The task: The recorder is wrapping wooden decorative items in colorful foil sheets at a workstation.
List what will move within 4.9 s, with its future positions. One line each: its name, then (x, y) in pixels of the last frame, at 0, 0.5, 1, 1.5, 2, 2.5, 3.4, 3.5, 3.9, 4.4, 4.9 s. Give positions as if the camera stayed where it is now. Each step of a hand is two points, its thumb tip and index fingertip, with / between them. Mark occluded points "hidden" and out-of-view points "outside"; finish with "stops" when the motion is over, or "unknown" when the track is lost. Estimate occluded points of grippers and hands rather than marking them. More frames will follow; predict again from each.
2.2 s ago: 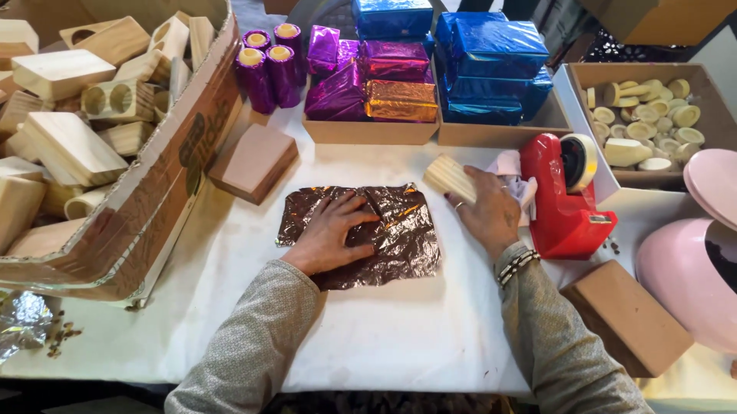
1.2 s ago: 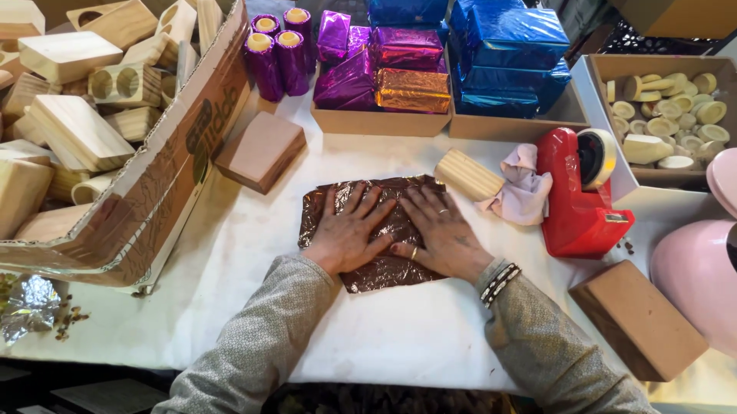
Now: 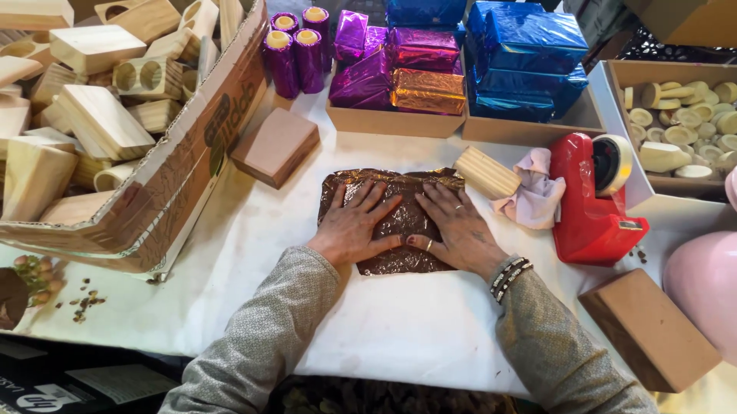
copper and silver foil sheet: (394, 221) (390, 217) (397, 220) (397, 218) (398, 216) (395, 216) (385, 232) (385, 234) (390, 213) (401, 199) (396, 174)
left hand: (401, 239)/(398, 195) (357, 194)/(336, 161) (389, 225)/(390, 188) (389, 226)/(389, 188) (390, 225)/(389, 187) (387, 220)/(378, 179) (404, 193)/(407, 167) (393, 190)/(394, 161) (412, 234)/(414, 192) (405, 208)/(412, 190) (370, 156)/(392, 157)
right hand: (408, 242)/(418, 193) (413, 236)/(427, 191) (414, 236)/(427, 192) (414, 237)/(426, 192) (413, 236)/(426, 192) (414, 236)/(427, 192) (405, 261)/(402, 211) (406, 260)/(403, 210) (435, 208)/(440, 181) (475, 190)/(493, 157) (437, 214)/(428, 205)

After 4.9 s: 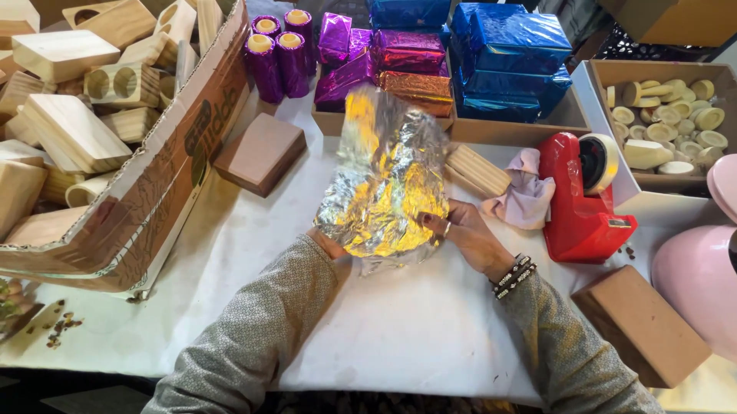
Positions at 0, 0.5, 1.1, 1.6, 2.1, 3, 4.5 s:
copper and silver foil sheet: (385, 178) (389, 209) (380, 202) (376, 205) (383, 219) (382, 214) (392, 203)
left hand: (358, 161)/(380, 161) (360, 193)/(337, 143) (391, 220)/(387, 182) (395, 216)/(399, 186) (403, 222)/(395, 211) (405, 242)/(401, 194) (406, 246)/(399, 191)
right hand: (427, 219)/(417, 209) (429, 217)/(435, 194) (404, 248)/(412, 201) (412, 235)/(415, 196) (430, 217)/(435, 213) (429, 211)/(434, 186) (461, 190)/(484, 158)

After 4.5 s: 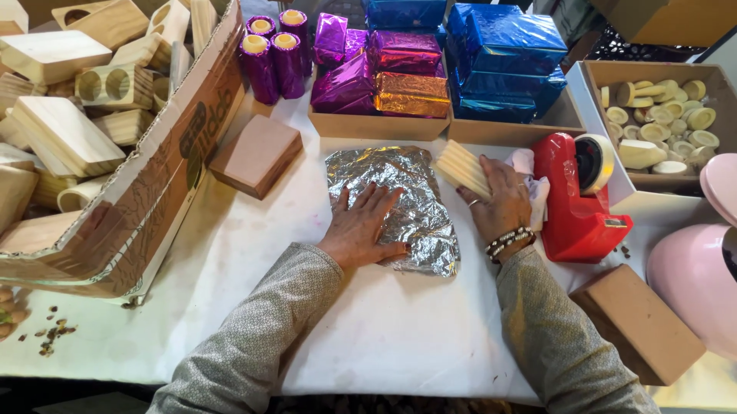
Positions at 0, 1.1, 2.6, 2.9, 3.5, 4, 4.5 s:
pale striped wooden block: (465, 170) (406, 219) (405, 217) (403, 219) (401, 213) stops
left hand: (405, 250)/(397, 195) (383, 242)/(393, 199) (383, 234)/(382, 205) (383, 221)/(381, 204) (389, 218)/(380, 198) (409, 277)/(400, 272) (404, 268)/(400, 268)
right hand: (459, 193)/(483, 162) (418, 239)/(418, 198) (424, 231)/(422, 198) (424, 224)/(424, 199) (417, 231)/(420, 195) (415, 236)/(415, 196) (416, 236)/(414, 194)

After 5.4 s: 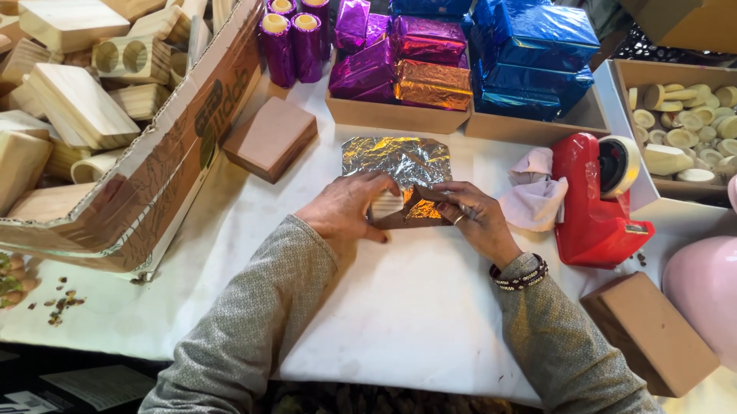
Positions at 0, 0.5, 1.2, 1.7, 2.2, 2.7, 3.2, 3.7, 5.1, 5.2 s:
copper and silver foil sheet: (397, 182) (399, 182) (402, 181) (400, 180) (400, 181) (399, 181) (400, 179) (401, 178) (398, 196) (398, 197)
left hand: (390, 240)/(395, 189) (384, 214)/(382, 205) (385, 209)/(386, 192) (394, 214)/(388, 199) (391, 212)/(393, 208) (385, 196)/(393, 187) (386, 231)/(397, 196) (381, 220)/(399, 184) (349, 175)/(350, 174) (349, 154)/(348, 147)
right hand: (439, 211)/(432, 200) (445, 201)/(439, 197) (424, 220)/(426, 205) (415, 223)/(409, 191) (422, 217)/(422, 186) (422, 219)/(410, 196) (426, 211)/(415, 190) (419, 222)/(425, 185) (432, 207)/(433, 186) (432, 206)/(432, 186)

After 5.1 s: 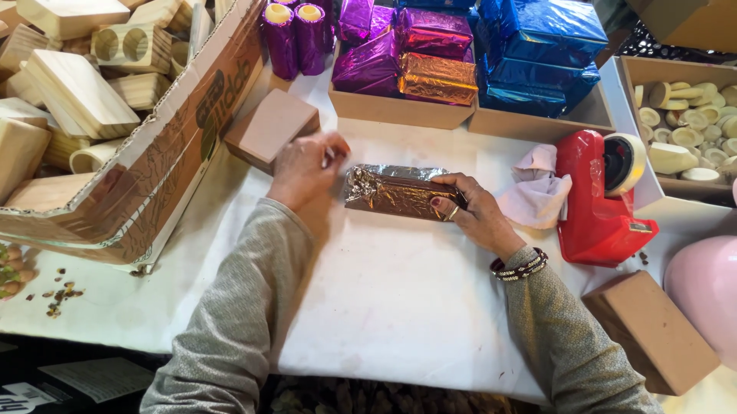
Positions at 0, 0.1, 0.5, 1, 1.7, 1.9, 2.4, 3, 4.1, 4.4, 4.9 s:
copper and silver foil sheet: (401, 192) (401, 193) (412, 194) (414, 197) (414, 205) (412, 205) (414, 203) (413, 202) (414, 195) stops
left hand: (353, 170)/(354, 168) (353, 149)/(353, 141) (403, 225)/(409, 175) (393, 225)/(405, 178) (394, 221)/(396, 192) (395, 213)/(393, 196) (399, 204)/(405, 192) (394, 200)/(405, 182) (383, 207)/(398, 184) (390, 197)/(400, 175) (395, 198)/(404, 160)
right hand: (435, 203)/(436, 183) (435, 203)/(435, 183) (435, 199)/(435, 180) (444, 196)/(443, 172) (436, 216)/(435, 194) (439, 207)/(435, 196) (444, 193)/(439, 186) (442, 200)/(439, 184) (447, 198)/(442, 184) (428, 222)/(442, 178) (441, 205)/(444, 177)

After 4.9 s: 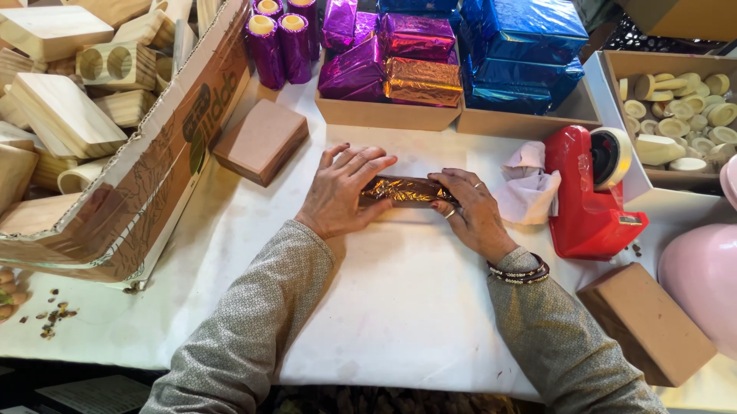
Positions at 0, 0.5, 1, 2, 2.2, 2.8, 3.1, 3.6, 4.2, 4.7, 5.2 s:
copper and silver foil sheet: (403, 191) (405, 192) (407, 190) (414, 191) (413, 190) (414, 191) (417, 191) stops
left hand: (385, 198)/(392, 161) (394, 205)/(396, 183) (397, 205)/(396, 192) (396, 200)/(404, 193) stops
right hand: (432, 204)/(434, 175) (437, 202)/(433, 181) (437, 198)/(434, 185) (444, 193)/(441, 175) (477, 175)/(476, 164) (630, 192)/(643, 171) (692, 204)/(710, 174) (634, 202)/(627, 206) (638, 187)/(632, 188) (640, 211)/(634, 208) (629, 228)/(637, 226)

